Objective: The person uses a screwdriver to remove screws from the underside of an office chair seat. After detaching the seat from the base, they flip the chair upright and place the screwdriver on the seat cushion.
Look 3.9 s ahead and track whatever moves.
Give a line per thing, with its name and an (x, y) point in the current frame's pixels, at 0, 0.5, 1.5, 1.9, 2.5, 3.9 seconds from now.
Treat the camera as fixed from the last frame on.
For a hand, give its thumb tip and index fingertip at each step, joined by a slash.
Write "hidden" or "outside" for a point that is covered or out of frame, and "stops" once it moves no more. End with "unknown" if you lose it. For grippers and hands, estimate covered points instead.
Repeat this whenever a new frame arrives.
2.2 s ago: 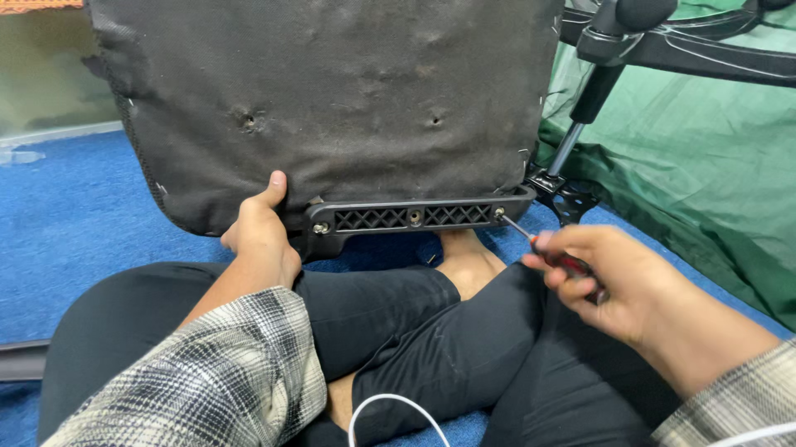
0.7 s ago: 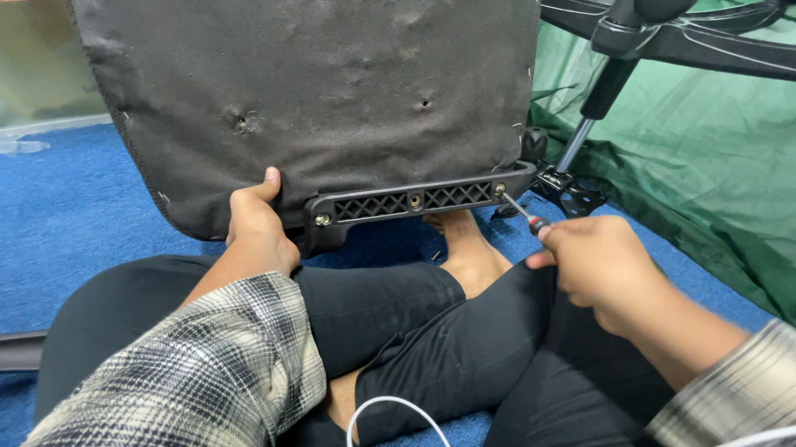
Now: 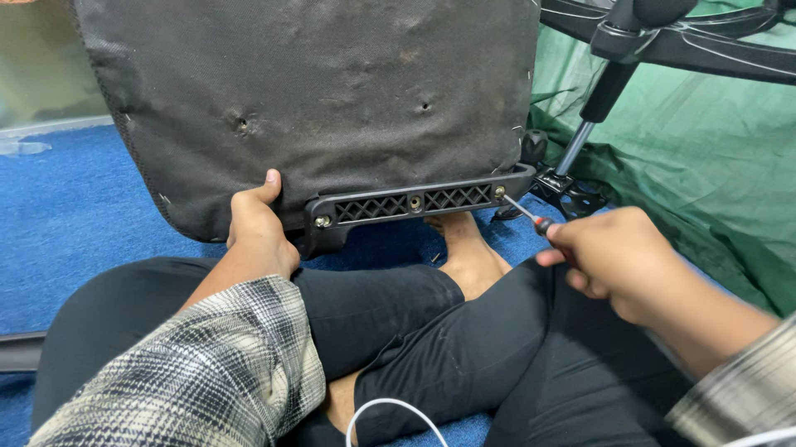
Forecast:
left hand: (274, 172)/(261, 222) (270, 174)/(264, 216) (274, 173)/(279, 194) (271, 177)/(266, 214) (270, 176)/(269, 203) (274, 177)/(268, 221)
right hand: (561, 233)/(556, 248) (568, 236)/(573, 229) (561, 225)/(564, 252) (571, 230)/(581, 216) (541, 247)/(561, 229) (563, 220)/(530, 221)

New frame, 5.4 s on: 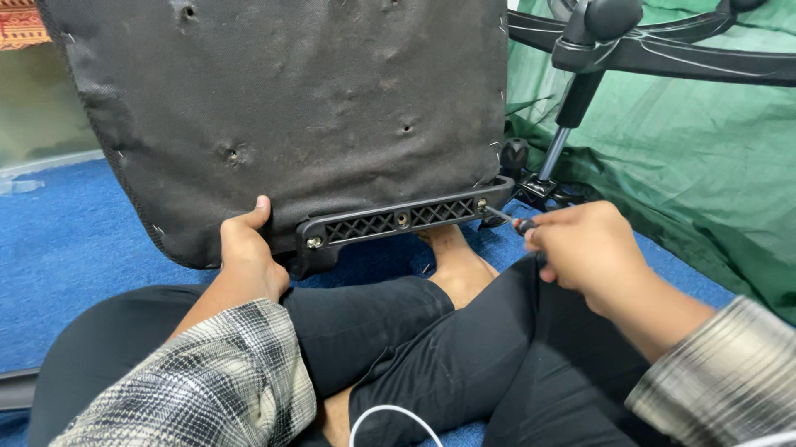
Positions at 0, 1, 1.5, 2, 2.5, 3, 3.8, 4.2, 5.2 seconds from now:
red and black screwdriver: (524, 226) (531, 224) (520, 233) (530, 239) (527, 235) (505, 240) (512, 242) (512, 232) (518, 249)
left hand: (264, 193)/(268, 219) (266, 198)/(277, 209) (265, 199)/(265, 226) (267, 200)/(265, 230) (263, 201)/(272, 219) (265, 200)/(267, 233) (261, 202)/(265, 233) (263, 205)/(260, 244) (263, 205)/(262, 240)
right hand: (539, 238)/(533, 233) (545, 220)/(548, 246) (529, 249)/(525, 241) (531, 228)/(529, 237) (541, 232)/(527, 236) (504, 248)/(514, 276) (520, 274)/(517, 242) (513, 247)/(520, 206) (518, 245)/(514, 247)

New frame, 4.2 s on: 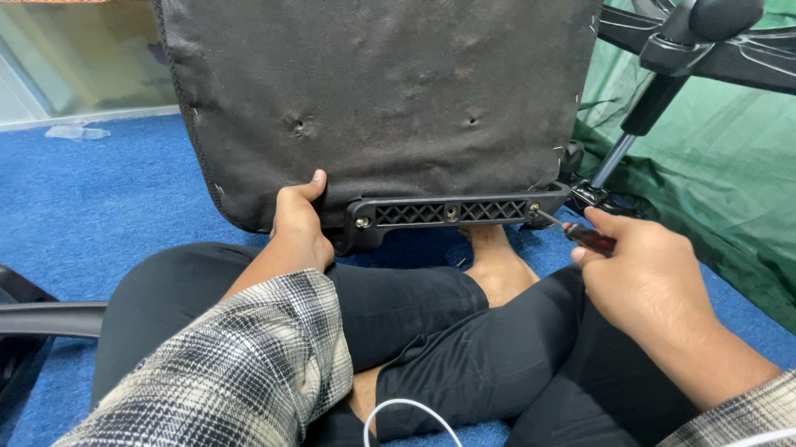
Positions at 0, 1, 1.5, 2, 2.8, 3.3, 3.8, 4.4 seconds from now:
red and black screwdriver: (577, 233) (578, 252) (561, 247) (564, 240) (571, 246) (562, 254) (581, 241) (577, 243)
left hand: (320, 173)/(310, 212) (321, 173)/(312, 208) (311, 169)/(304, 211) (304, 165)/(312, 189) (307, 166)/(302, 206) (304, 165)/(311, 188) (306, 166)/(303, 207) (308, 166)/(298, 212)
right hand: (577, 249)/(590, 207) (580, 247)/(575, 250) (555, 257)/(559, 267) (585, 240)/(548, 244) (580, 244)/(560, 253) (558, 255)/(554, 256) (598, 236)/(585, 250) (583, 279)/(596, 267)

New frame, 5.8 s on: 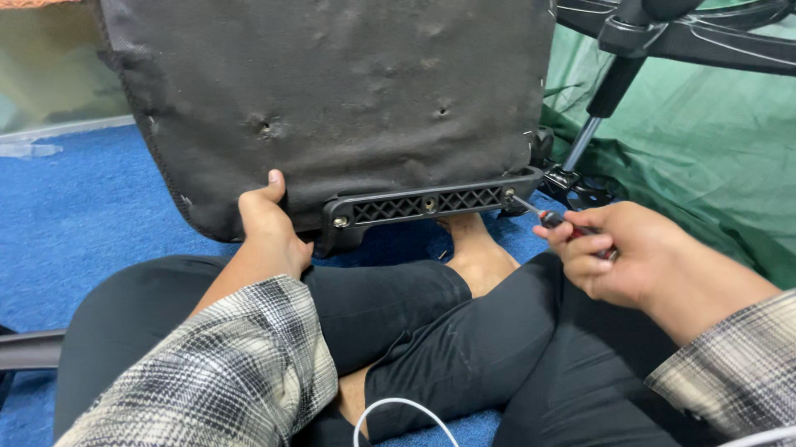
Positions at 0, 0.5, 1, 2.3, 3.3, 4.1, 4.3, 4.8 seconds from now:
red and black screwdriver: (557, 222) (555, 235) (557, 213) (538, 201) (556, 205) (554, 203) (553, 207) (551, 224)
black office chair seat with armrest: (343, 71) (329, 64) (325, 61) (318, 63) (322, 63) (326, 62) stops
silver screw: (509, 194) (508, 183) (509, 179) (502, 175) (503, 178) stops
left hand: (276, 170)/(293, 181) (263, 164)/(282, 172) (260, 167)/(266, 204) (259, 169)/(274, 192) (263, 169)/(276, 195) stops
right hand: (572, 221)/(546, 230) (558, 241)/(550, 251) (562, 231)/(565, 197) (566, 201)/(530, 200) (570, 224)/(589, 181) (550, 224)/(557, 213) (562, 200)/(546, 208) (561, 218)/(552, 229)

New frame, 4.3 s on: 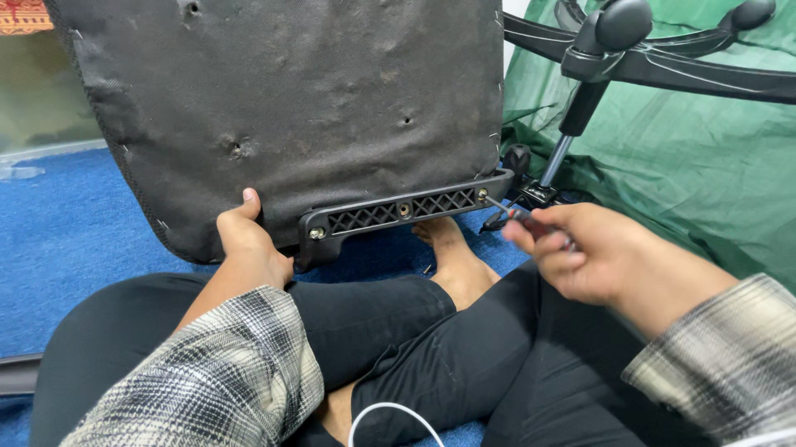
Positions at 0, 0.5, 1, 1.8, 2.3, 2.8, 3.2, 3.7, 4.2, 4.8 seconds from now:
red and black screwdriver: (525, 221) (524, 237) (502, 252) (513, 230) (522, 237) (509, 237) (514, 228) (520, 224) (523, 219) (523, 227)
black office chair seat with armrest: (307, 87) (310, 88) (325, 95) (309, 97) (311, 96) (311, 98) (311, 94) stops
silver screw: (481, 194) (482, 197) (479, 212) (473, 204) (471, 203) (474, 206) (475, 201) (473, 203) (480, 200) (479, 198)
left hand: (250, 190)/(262, 215) (249, 190)/(263, 218) (256, 193)/(278, 206) (245, 199)/(265, 223) (246, 196)/(256, 234) (248, 194)/(264, 225) (248, 197)/(254, 239) (246, 197)/(264, 226) (250, 191)/(258, 227) (250, 193)/(262, 219)
right hand: (532, 214)/(519, 222) (534, 231)/(526, 242) (485, 253)/(486, 257) (526, 227)/(499, 235) (534, 224)/(522, 231) (517, 248)/(511, 254) (526, 214)/(512, 230) (533, 226)/(532, 233) (529, 234)/(537, 226) (525, 213)/(517, 229)

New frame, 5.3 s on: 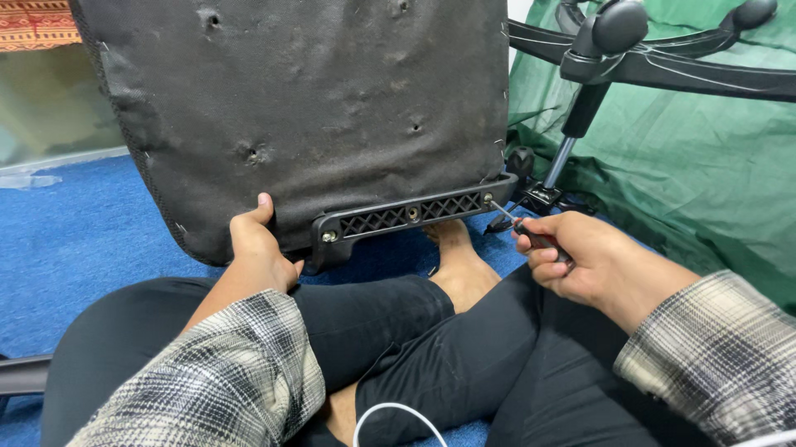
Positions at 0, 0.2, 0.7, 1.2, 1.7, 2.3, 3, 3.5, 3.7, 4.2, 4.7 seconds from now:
red and black screwdriver: (530, 233) (523, 218) (520, 226) (531, 233) (529, 223) (526, 224) (371, 283) (372, 281) (380, 281) (380, 279) (390, 273)
black office chair seat with armrest: (321, 96) (322, 95) (320, 96) (322, 96) (323, 94) (325, 98) (330, 98) (366, 98) stops
left hand: (265, 193)/(269, 225) (263, 195)/(266, 226) (263, 194)/(266, 226) (264, 196)/(269, 229) (266, 194)/(269, 227) (266, 195)/(269, 230) (271, 193)/(285, 212) (346, 229)/(266, 272) (346, 233)/(257, 270) (334, 231)/(269, 273) (336, 238)/(263, 275)
right hand: (531, 224)/(523, 227) (535, 214)/(510, 223) (533, 224)/(533, 234) (552, 221)/(532, 238) (550, 229)/(546, 229) (543, 227)/(540, 230) (372, 302)/(374, 306) (371, 294)/(368, 298) (381, 296)/(379, 297) (379, 292)/(376, 309) (392, 289)/(404, 295)

